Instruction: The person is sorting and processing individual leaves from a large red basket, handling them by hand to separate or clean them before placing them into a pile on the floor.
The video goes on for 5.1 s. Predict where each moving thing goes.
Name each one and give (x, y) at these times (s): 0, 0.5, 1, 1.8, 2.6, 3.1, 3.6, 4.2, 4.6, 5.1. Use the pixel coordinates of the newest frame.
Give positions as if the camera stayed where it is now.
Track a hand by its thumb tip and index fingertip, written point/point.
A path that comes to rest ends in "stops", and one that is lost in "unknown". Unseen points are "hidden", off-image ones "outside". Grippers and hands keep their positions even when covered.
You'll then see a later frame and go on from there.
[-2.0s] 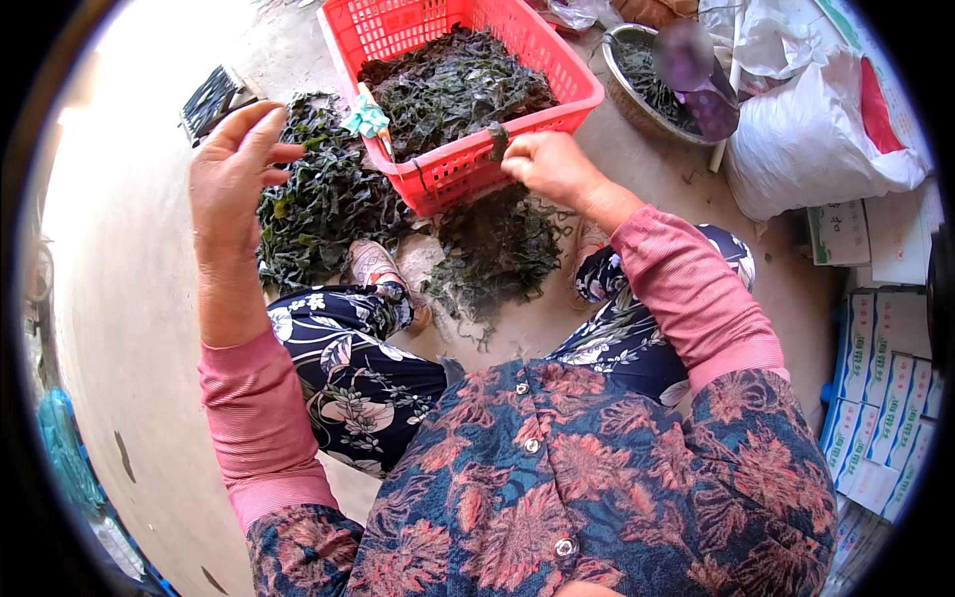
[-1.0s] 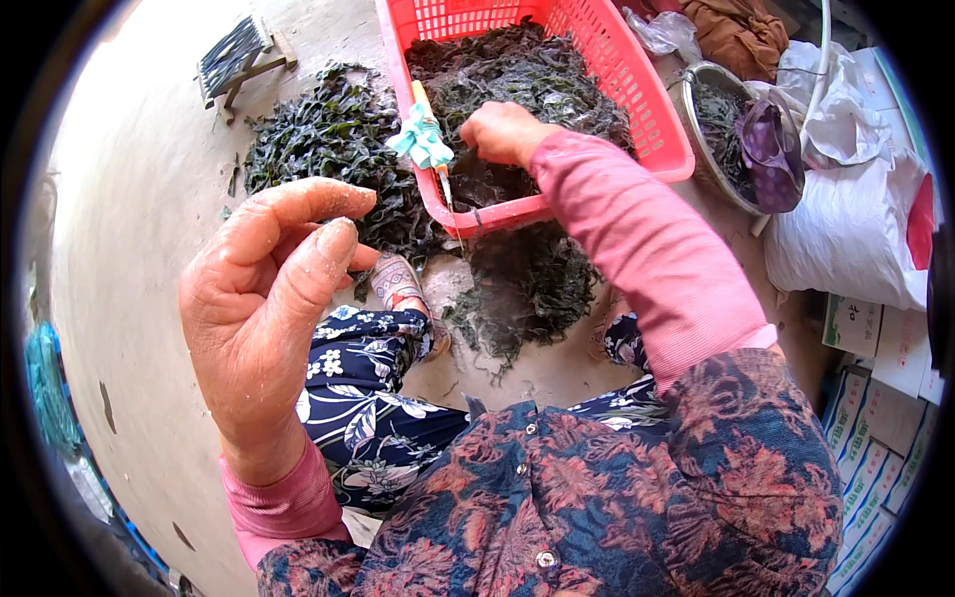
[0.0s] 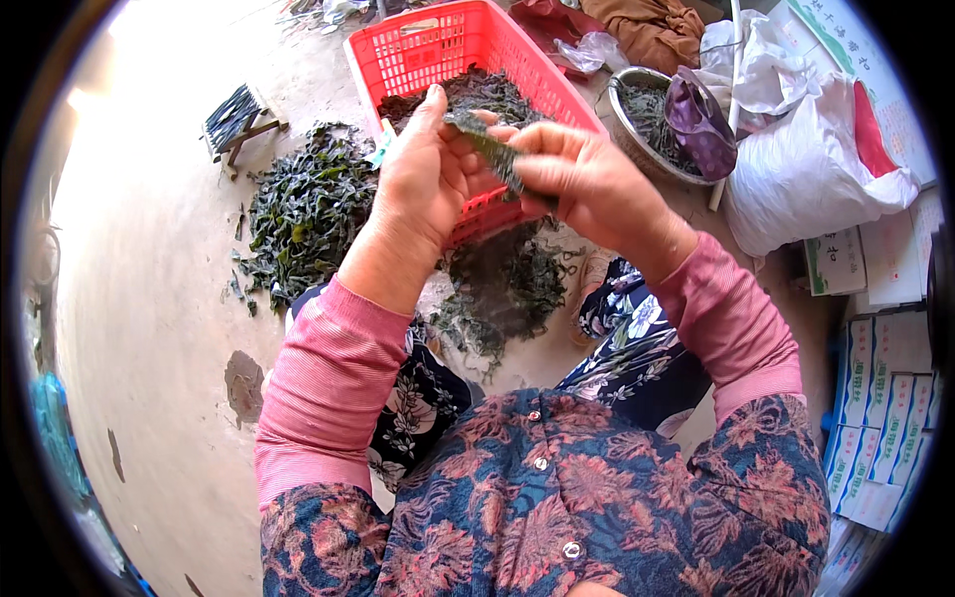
long green seaweed strip: (492, 152) (480, 142) (482, 156) (496, 167) (466, 175) (424, 190) (406, 217) (406, 208) (451, 176) (434, 204)
left hand: (435, 93)/(490, 112) (458, 93)/(489, 92) (399, 98)/(425, 103) (470, 175)/(474, 145) (452, 172)/(459, 170) (350, 198)/(353, 201) (341, 230)/(344, 228) (336, 222)/(334, 219) (291, 218)/(286, 230) (422, 145)/(442, 144)
right hand: (527, 159)/(510, 156) (517, 194)/(509, 155) (547, 177)/(544, 181) (515, 164)/(496, 181) (488, 186)/(483, 205) (476, 184)/(495, 185) (461, 219)/(453, 219) (458, 207)/(451, 203) (463, 179)/(464, 176) (483, 226)/(465, 210)

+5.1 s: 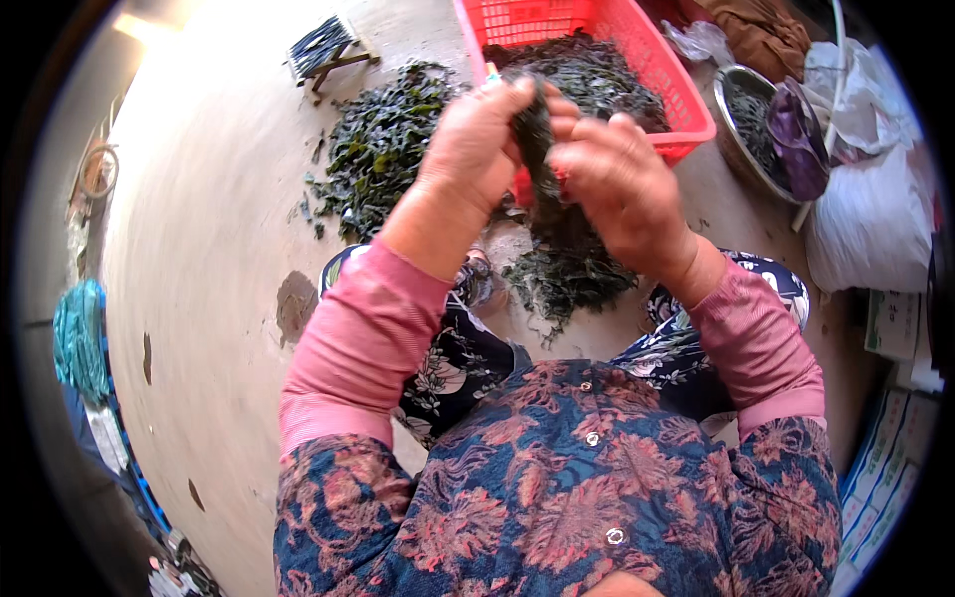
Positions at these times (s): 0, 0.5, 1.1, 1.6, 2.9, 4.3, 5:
long green seaweed strip: (536, 146) (563, 97) (593, 135) (558, 154) (546, 186) (534, 115) (557, 147)
left hand: (529, 84)/(551, 89) (498, 27)/(525, 35) (585, 154)/(598, 116) (553, 154)/(556, 142) (414, 160)/(413, 158) (458, 37)/(484, 43) (539, 147)/(549, 118)
right hand: (585, 180)/(570, 158) (598, 135)/(582, 136) (607, 119)/(580, 125) (569, 156)/(559, 170) (552, 177)/(544, 170) (597, 153)/(589, 159) (579, 143)/(568, 163)

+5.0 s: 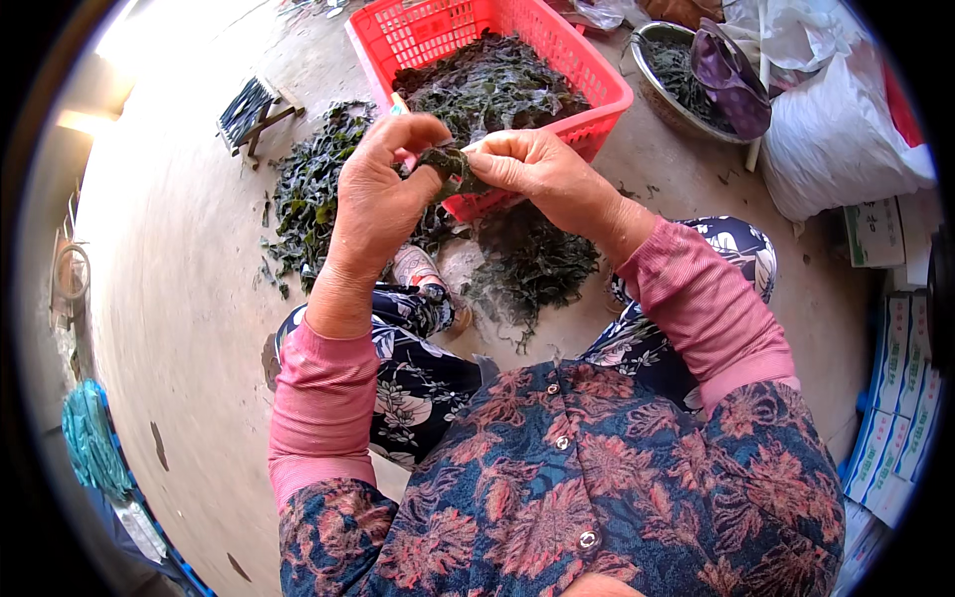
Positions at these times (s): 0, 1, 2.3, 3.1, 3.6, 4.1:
long green seaweed strip: (452, 166) (405, 173) (379, 57) (415, 100) (468, 133) (467, 150)
left hand: (435, 172)/(438, 140) (355, 177)/(359, 180) (285, 15)/outside (348, 61)/(373, 51) (451, 109)/(467, 118) (437, 150)/(438, 126)
right hand: (470, 156)/(469, 178) (458, 160)/(477, 165) (429, 283)/(423, 256) (485, 127)/(475, 144) (488, 110)/(473, 102) (473, 144)/(465, 162)

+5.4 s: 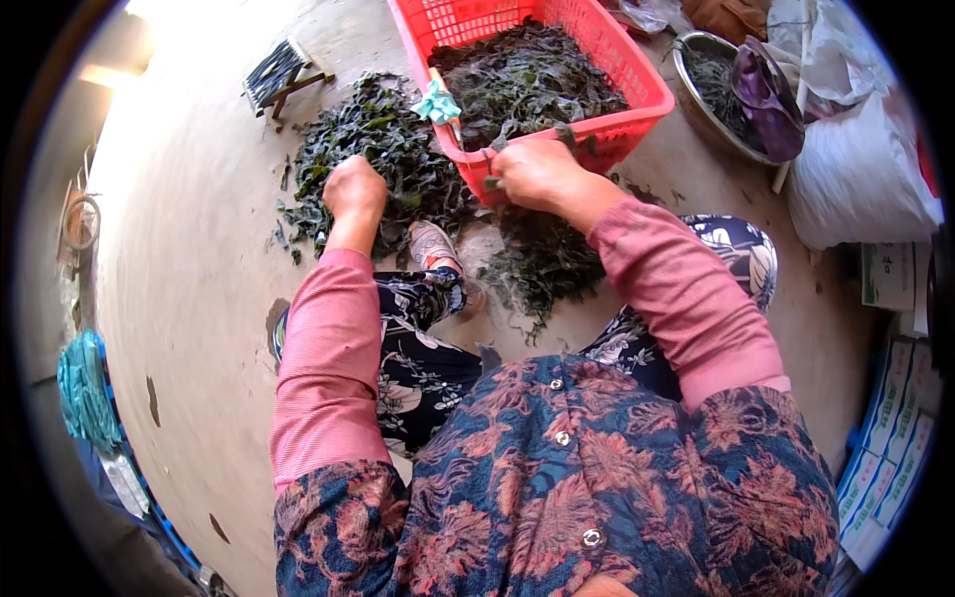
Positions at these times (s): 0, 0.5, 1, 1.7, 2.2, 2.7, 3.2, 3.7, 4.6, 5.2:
long green seaweed strip: (491, 182) (460, 203) (489, 86) (534, 114) (515, 119) (474, 127) (458, 162) (532, 120) (480, 69) (509, 123)
left hand: (361, 172)/(360, 173) (460, 96)/(508, 113) (460, 20)/(508, 27) (520, 110)/(531, 100) (490, 100)/(493, 120) (419, 114)/(422, 118) (391, 160)/(387, 159) (355, 128)/(333, 117) (436, 63)/(436, 59) (502, 110)/(510, 99)
right hand: (501, 171)/(507, 172) (481, 183)/(460, 174) (502, 121)/(495, 134) (533, 88)/(519, 96) (515, 119)/(506, 127) (512, 138)/(523, 139) (501, 172)/(491, 167) (520, 100)/(516, 104) (566, 67)/(555, 64) (516, 99)/(510, 99)

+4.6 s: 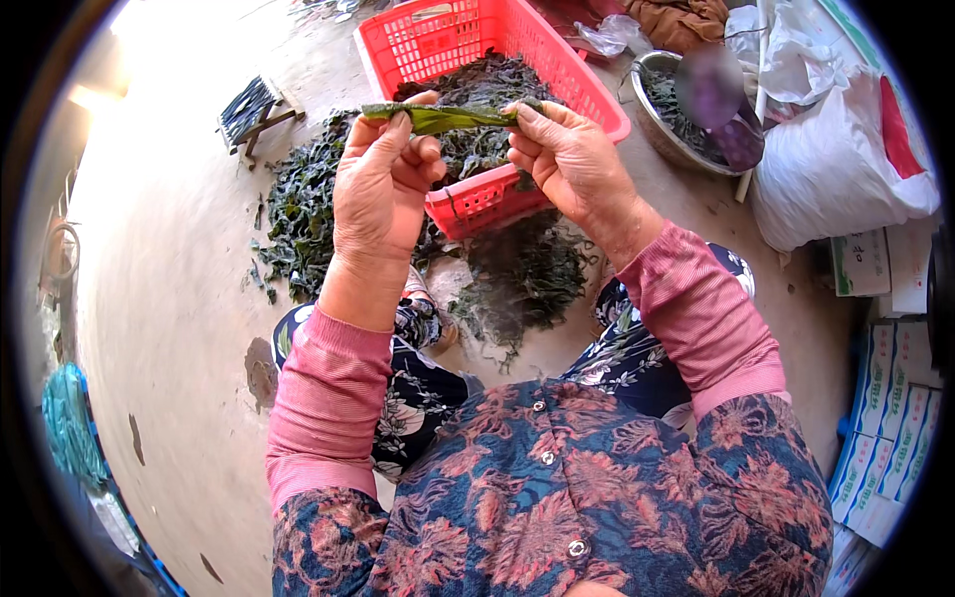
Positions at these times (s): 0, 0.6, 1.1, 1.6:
long green seaweed strip: (445, 116) (474, 169) (474, 154) (487, 199)
left hand: (402, 114)/(403, 109) (467, 158)/(474, 146) (461, 152)/(456, 145) (475, 192)/(482, 186)
right hand: (527, 109)/(516, 106) (480, 146)/(474, 144) (490, 157)/(498, 167) (502, 193)/(508, 182)

